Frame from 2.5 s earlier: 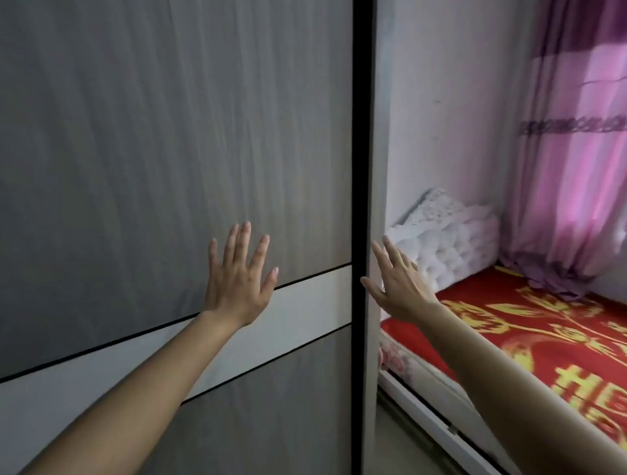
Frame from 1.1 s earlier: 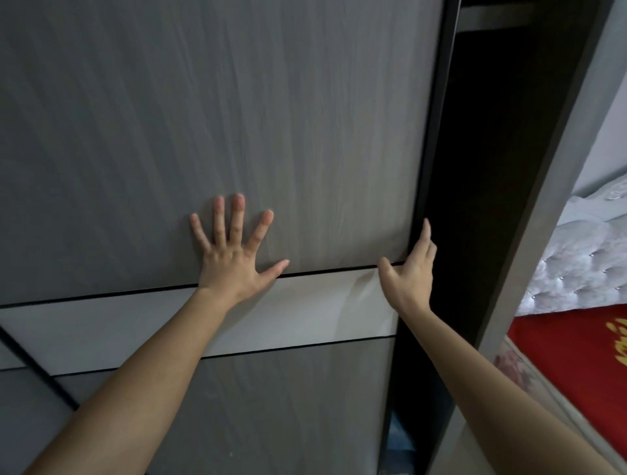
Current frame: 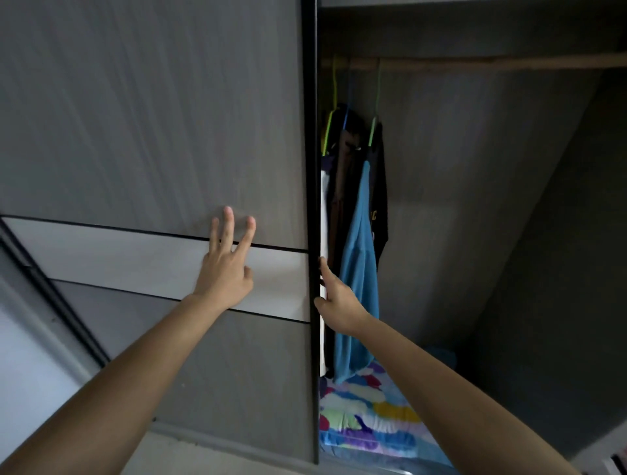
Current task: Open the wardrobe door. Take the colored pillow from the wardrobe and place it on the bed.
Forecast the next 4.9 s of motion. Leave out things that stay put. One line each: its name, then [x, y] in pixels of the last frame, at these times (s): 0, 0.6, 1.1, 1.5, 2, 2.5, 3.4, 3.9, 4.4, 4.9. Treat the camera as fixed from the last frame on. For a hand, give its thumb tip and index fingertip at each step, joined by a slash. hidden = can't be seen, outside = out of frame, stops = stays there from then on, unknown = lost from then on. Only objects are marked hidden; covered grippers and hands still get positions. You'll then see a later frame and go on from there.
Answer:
gray sliding wardrobe door: [181, 225] [142, 225] [195, 391] stops
multicolored patterned pillow: [374, 411] [374, 411] [374, 411] [374, 411] [374, 411] [374, 411] [394, 374] [418, 397] [448, 432] outside
left hand: [243, 268]/[250, 219] [216, 243]/[211, 210] [365, 264]/[370, 229] [422, 319]/[429, 294] [404, 392]/[403, 369] [375, 434]/[373, 405] [360, 386]/[366, 367] [378, 392]/[388, 382] [396, 416]/[407, 404] outside
right hand: [322, 298]/[324, 255] [281, 281]/[286, 252] [415, 271]/[426, 250] [502, 340]/[519, 323] [446, 393]/[453, 378] [402, 450]/[401, 413] [413, 388]/[403, 370] [454, 418]/[438, 392] [492, 456]/[471, 426] outside

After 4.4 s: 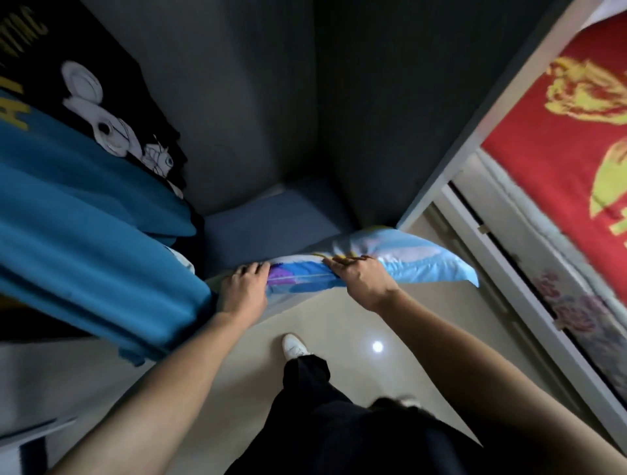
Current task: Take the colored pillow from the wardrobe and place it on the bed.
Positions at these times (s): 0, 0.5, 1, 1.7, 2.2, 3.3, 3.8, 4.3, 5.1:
multicolored patterned pillow: [309, 274] [402, 318] [621, 247] outside outside [600, 62] [591, 73] [598, 79] [593, 86]
left hand: [256, 295]/[263, 273] [370, 331]/[376, 307] outside outside outside [605, 4]/outside [561, 49]/[564, 39] [550, 72]/[548, 59] [550, 123]/[539, 114]
right hand: [349, 273]/[326, 255] [480, 317]/[455, 294] outside outside outside [598, 84]/[602, 93] [611, 99]/[615, 110] [580, 117]/[598, 117] [603, 135]/[612, 136]

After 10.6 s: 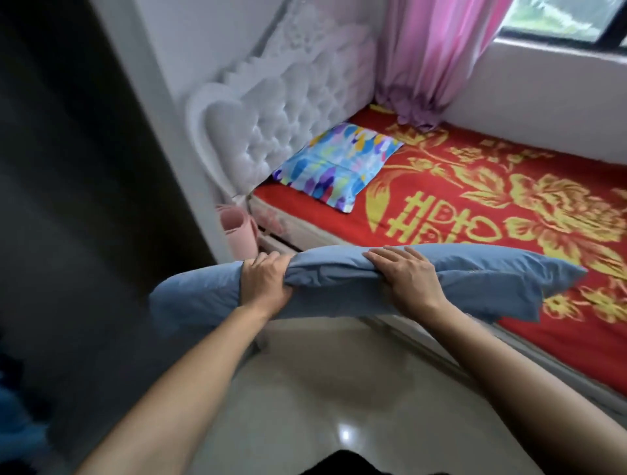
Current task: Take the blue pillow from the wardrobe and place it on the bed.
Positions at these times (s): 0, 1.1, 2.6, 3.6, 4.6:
plain blue pillow: [338, 284] [344, 149] [347, 133] [342, 130] [337, 140]
left hand: [286, 288]/[290, 267] [315, 140]/[322, 119] [325, 124]/[320, 130] [306, 126]/[305, 133] [316, 152]/[314, 147]
right hand: [385, 279]/[367, 257] [382, 150]/[370, 136] [347, 142]/[354, 144] [351, 130]/[369, 142] [332, 164]/[343, 161]

